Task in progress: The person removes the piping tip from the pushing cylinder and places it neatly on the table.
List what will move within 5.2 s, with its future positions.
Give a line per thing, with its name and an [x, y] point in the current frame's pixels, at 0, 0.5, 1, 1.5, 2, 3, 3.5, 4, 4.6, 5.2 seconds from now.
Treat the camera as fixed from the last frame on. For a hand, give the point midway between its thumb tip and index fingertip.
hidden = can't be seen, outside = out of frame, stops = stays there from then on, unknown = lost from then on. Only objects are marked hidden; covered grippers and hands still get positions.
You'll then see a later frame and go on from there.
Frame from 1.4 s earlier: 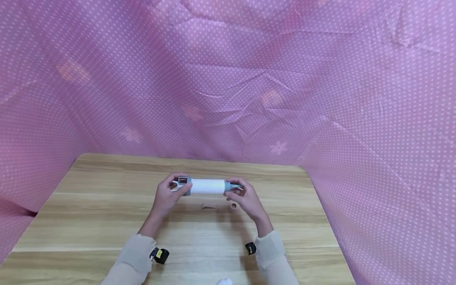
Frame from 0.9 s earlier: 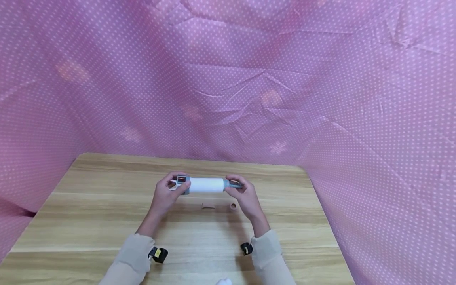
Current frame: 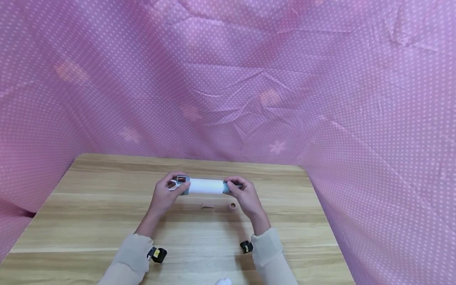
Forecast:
white pushing cylinder with plunger: [198, 186] [196, 182] [192, 181] [181, 180] [178, 185] [174, 180] stops
blue screw-on ring cap: [226, 188] [224, 186] [225, 184] [229, 185] [230, 188] [227, 187] [225, 185] [218, 181] [214, 184] [213, 183]
left hand: [184, 180] [183, 178] [180, 178] [170, 178] [165, 180] [162, 174] [176, 171] [206, 179] [211, 183] [210, 184]
right hand: [223, 183] [220, 184] [220, 184] [226, 183] [227, 186] [225, 185] [223, 182] [217, 179] [212, 182] [213, 183]

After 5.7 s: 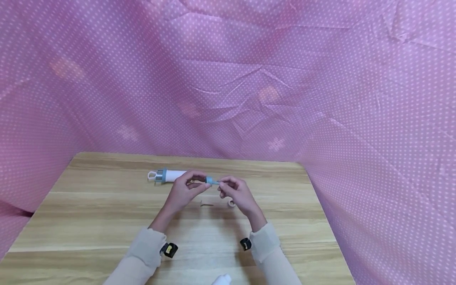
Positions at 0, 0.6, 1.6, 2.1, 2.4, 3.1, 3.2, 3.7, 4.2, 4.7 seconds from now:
blue piping tip: [215, 183] [216, 182] [215, 183] [215, 185] [214, 185] [212, 185] [212, 185] [210, 185] [206, 186] [205, 187]

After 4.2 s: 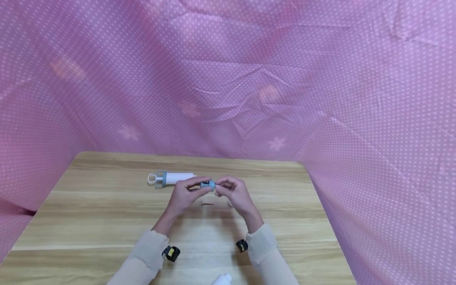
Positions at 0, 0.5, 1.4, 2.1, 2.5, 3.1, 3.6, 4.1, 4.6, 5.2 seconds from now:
blue screw-on ring cap: [212, 184] [212, 185] [213, 185] [214, 184] [216, 184] [222, 184] [225, 185] [227, 188] [226, 184] [229, 183]
blue piping tip: [207, 185] [205, 186] [207, 187] [208, 186] [210, 187] [211, 189] [213, 186] [218, 189] [216, 183] [217, 180]
right hand: [213, 186] [212, 187] [211, 184] [212, 181] [213, 181] [219, 179] [221, 180] stops

